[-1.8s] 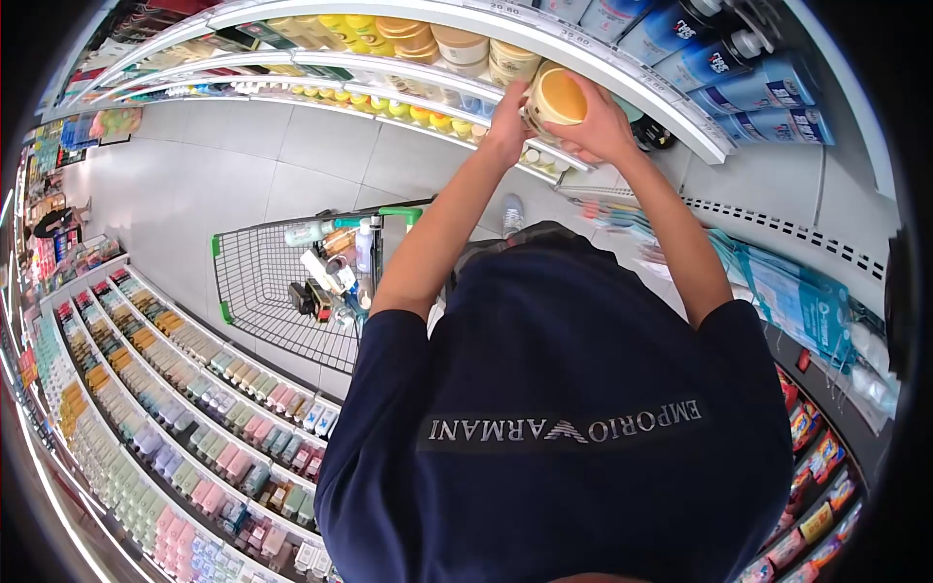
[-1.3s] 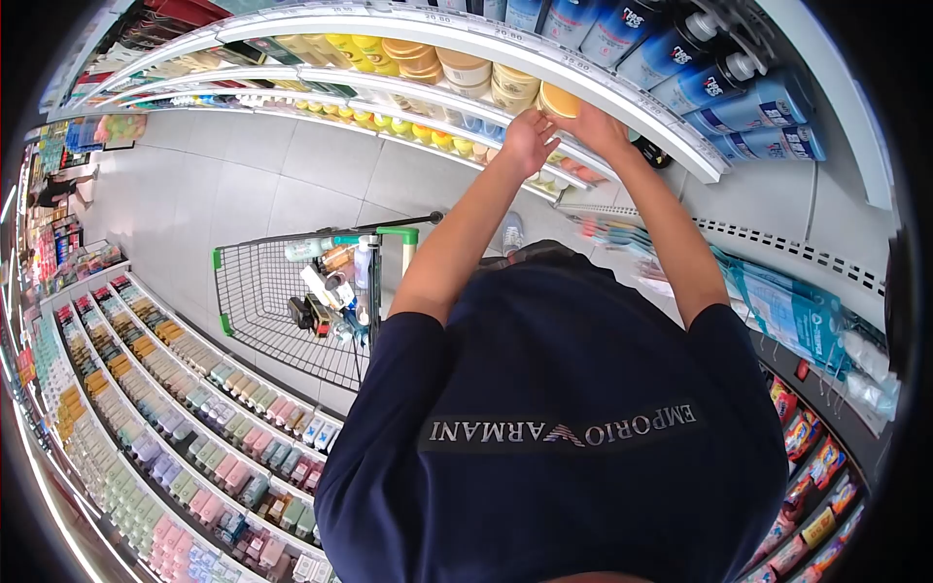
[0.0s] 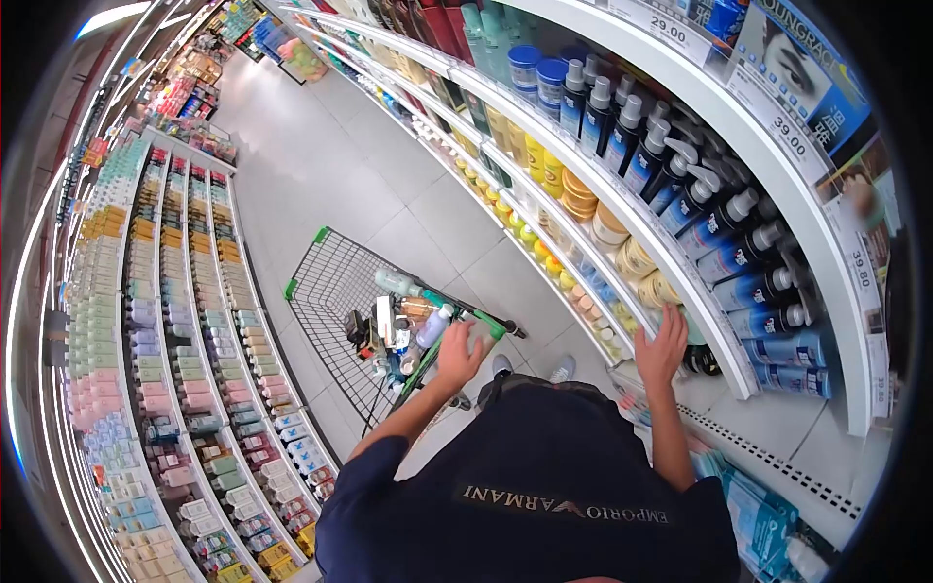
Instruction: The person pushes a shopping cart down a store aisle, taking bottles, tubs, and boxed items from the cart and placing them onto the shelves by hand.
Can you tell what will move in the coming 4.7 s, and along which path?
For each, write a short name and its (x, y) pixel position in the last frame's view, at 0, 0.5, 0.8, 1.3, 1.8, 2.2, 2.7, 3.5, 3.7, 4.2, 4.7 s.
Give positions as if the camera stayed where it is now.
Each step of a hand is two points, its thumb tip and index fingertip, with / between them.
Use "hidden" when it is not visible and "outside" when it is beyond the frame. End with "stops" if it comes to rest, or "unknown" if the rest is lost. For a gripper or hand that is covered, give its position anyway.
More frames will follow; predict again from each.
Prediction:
wire shopping cart with green trim: (379, 324) (376, 322) (377, 330) (379, 329) (367, 324) (355, 319) (343, 312) (321, 232) (322, 217) (319, 196) (296, 190)
left hand: (480, 341)/(472, 323) (469, 384)/(456, 383) (465, 383)/(456, 376) (464, 381)/(453, 381) (447, 384)/(439, 382) (425, 379)/(416, 375) (407, 367)/(400, 363) (383, 298)/(377, 296) (378, 281)/(371, 281) (373, 254)/(365, 256) (342, 219)/(344, 218)
right hand: (644, 326)/(667, 303) (606, 330)/(609, 321) (604, 445)/(602, 441) (569, 521)/(616, 528) (433, 520)/(460, 517) (331, 480)/(355, 466) (257, 421)/(279, 405) (448, 52)/(440, 44) (375, 46)/(375, 40) (349, 168)/(345, 155) (401, 197)/(401, 187)

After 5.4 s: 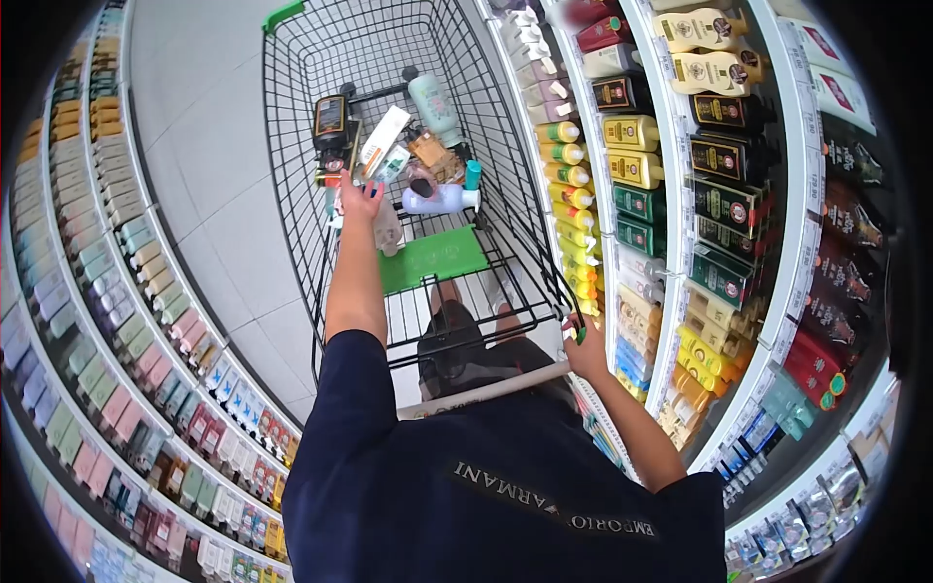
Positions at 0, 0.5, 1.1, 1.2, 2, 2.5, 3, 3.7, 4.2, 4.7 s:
wire shopping cart with green trim: (401, 168) (393, 150) (397, 145) (396, 136) (445, 94) stops
dark green and gold box with red top: (337, 157) (338, 153) (358, 174) (379, 184) (723, 353) (756, 373) (705, 338) (734, 290) (734, 273) (744, 270)
left hand: (342, 167)/(351, 181) (344, 155)/(349, 162) (363, 187)/(343, 199) (383, 209)/(353, 209) (757, 389)/(763, 368) (705, 454)/(762, 391) (673, 364)/(691, 332) (616, 282)/(628, 264) (594, 282)/(597, 265) (597, 284)/(600, 265)
right hand: (570, 337)/(572, 319) (571, 333)/(573, 316) (568, 294)/(571, 281) (568, 283)/(569, 270) (745, 367)/(727, 320) (784, 380)/(773, 352) (732, 386)/(761, 343) (732, 302)/(752, 294) (733, 289)/(753, 281) (740, 286)/(761, 277)

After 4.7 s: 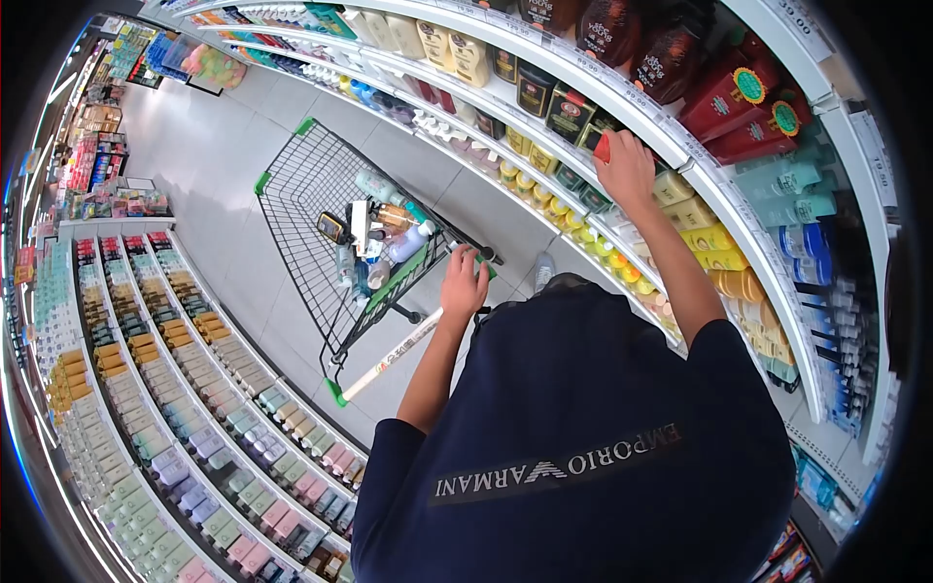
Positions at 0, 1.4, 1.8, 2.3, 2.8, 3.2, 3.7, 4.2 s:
wire shopping cart with green trim: (353, 230) (353, 230) (353, 230) (354, 227) (352, 209) (342, 225) (299, 209) (264, 196)
dark green and gold box with red top: (602, 143) (573, 113) (569, 115) stops
left hand: (484, 265)/(477, 253) (485, 265)/(476, 253) (484, 265)/(476, 253) (486, 253)/(469, 239) (403, 315)/(403, 336) (377, 328)/(380, 342) (329, 309)/(333, 319) (275, 272)/(281, 282)
right hand: (600, 159)/(606, 131) (587, 119)/(591, 87) (582, 108)/(587, 83) (553, 203)/(550, 195) (495, 243)/(468, 223) (480, 247)/(462, 244) (417, 228)/(403, 225) (351, 211)/(347, 209)

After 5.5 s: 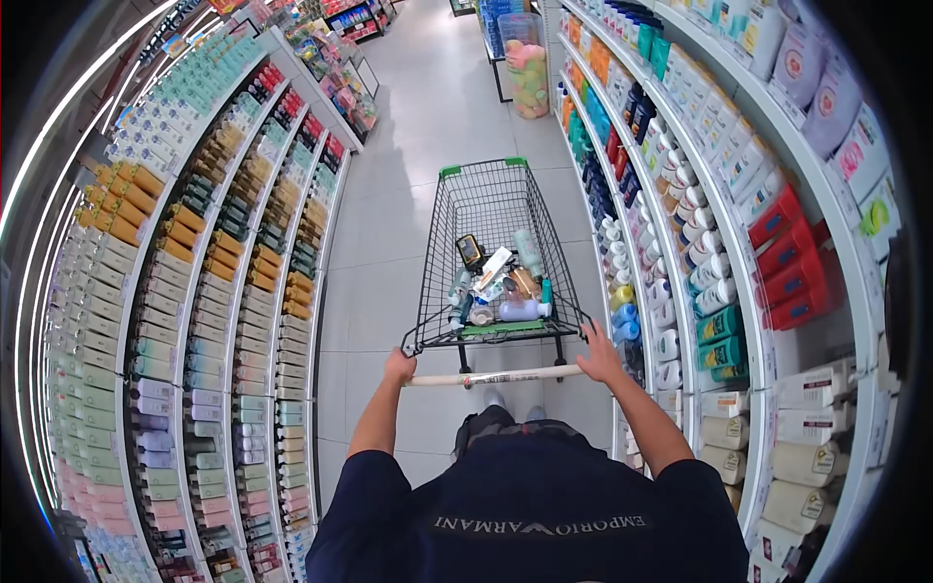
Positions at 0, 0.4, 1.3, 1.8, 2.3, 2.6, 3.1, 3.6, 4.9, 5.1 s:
wire shopping cart with green trim: (493, 265) (477, 215) (469, 138) (473, 111) (473, 99) (473, 93) (471, 85) (461, 75) (467, 66) (468, 64)
left hand: (414, 359)/(406, 358) (406, 304)/(400, 308) (423, 207)/(413, 214) (430, 173)/(421, 181) (428, 153)/(421, 161) (428, 147)/(421, 155) (421, 135)/(415, 143) (408, 116)/(402, 123) (417, 104)/(410, 109) (418, 103)/(410, 108)
right hand: (581, 356)/(586, 325) (574, 290)/(577, 267) (569, 183)/(571, 187) (561, 145)/(564, 149) (556, 131)/(559, 135) (553, 125)/(556, 128) (542, 117)/(546, 120) (519, 105)/(523, 109) (520, 89)/(524, 93) (521, 87)/(525, 92)

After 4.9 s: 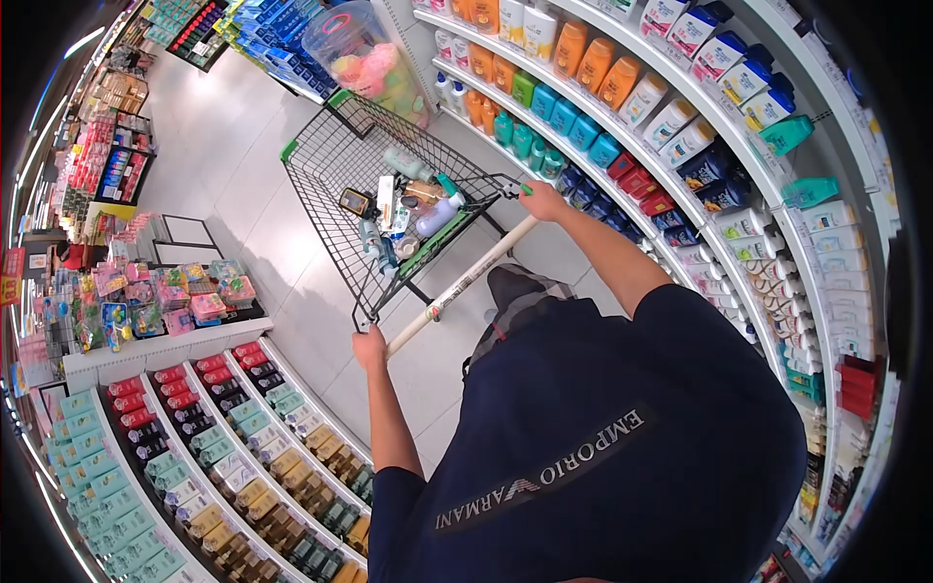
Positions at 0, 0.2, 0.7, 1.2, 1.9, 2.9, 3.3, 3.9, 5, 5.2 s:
wire shopping cart with green trim: (391, 197) (386, 191) (368, 177) (348, 180) (293, 250) (242, 342) (245, 367) (280, 416) (368, 489) (386, 503)
left hand: (374, 324)/(367, 334) (372, 321)/(365, 332) (363, 316)/(359, 329) (367, 329)/(367, 341) (393, 326)/(395, 345) (341, 355)/(343, 359) (350, 362)/(350, 367) (386, 377)/(387, 377) (447, 407)/(445, 402) (449, 409)/(447, 402)
right hand: (521, 195)/(526, 195) (517, 188)/(521, 187) (506, 175)/(511, 175) (475, 163)/(483, 161) (368, 136)/(377, 130) (241, 226)/(244, 220) (232, 259)/(232, 254) (239, 315)/(241, 306) (279, 412)/(277, 405) (287, 437)/(285, 432)

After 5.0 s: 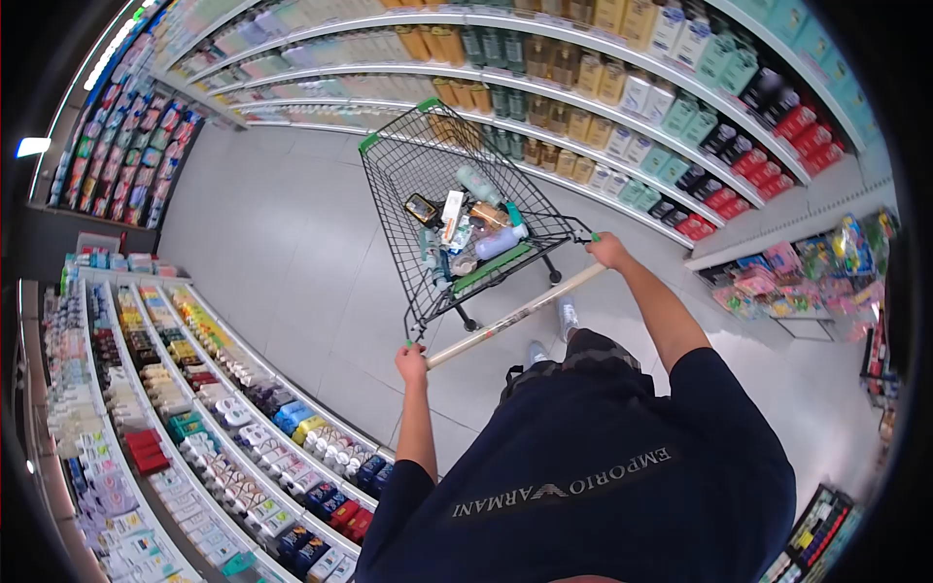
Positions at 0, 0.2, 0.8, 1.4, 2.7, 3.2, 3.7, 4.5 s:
wire shopping cart with green trim: (453, 213) (427, 207) (378, 197) (320, 182) (248, 148) (232, 149) (219, 150) (227, 147)
left hand: (416, 345)/(420, 348) (414, 342)/(419, 346) (370, 333)/(375, 340) (331, 299)/(331, 305) (262, 224)/(262, 231) (251, 214)/(249, 214) (233, 211)/(232, 214) (218, 207)/(219, 209)
right hand: (587, 249)/(593, 249) (567, 223)/(575, 222) (501, 191)/(510, 190) (437, 152)/(445, 153) (315, 98)/(324, 99) (296, 93)/(297, 94) (277, 97)/(278, 95) (256, 133)/(258, 130)

